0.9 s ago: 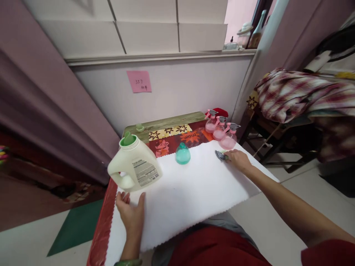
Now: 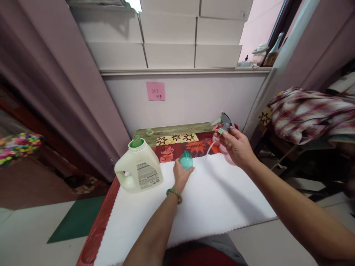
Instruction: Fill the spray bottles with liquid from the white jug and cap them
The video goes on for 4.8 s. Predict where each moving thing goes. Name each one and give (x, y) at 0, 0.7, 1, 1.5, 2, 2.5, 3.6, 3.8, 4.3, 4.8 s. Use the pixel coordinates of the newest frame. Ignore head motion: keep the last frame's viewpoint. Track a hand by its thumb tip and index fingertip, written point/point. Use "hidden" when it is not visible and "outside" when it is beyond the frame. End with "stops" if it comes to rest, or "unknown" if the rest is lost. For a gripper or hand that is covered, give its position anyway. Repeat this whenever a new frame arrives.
grey and green spray head with tube: (224, 123) (214, 132) (216, 130) (214, 132) (190, 150) (189, 148) (191, 153) (191, 154) (193, 154) (199, 156)
right hand: (222, 132)/(221, 129) (209, 143)/(207, 136) (210, 142)/(209, 134) (209, 141)/(208, 135) (190, 156)/(189, 155) (190, 151)/(189, 155) (191, 156)/(186, 159) (190, 157)/(185, 160) (192, 158)/(189, 160) (191, 159)/(193, 162)

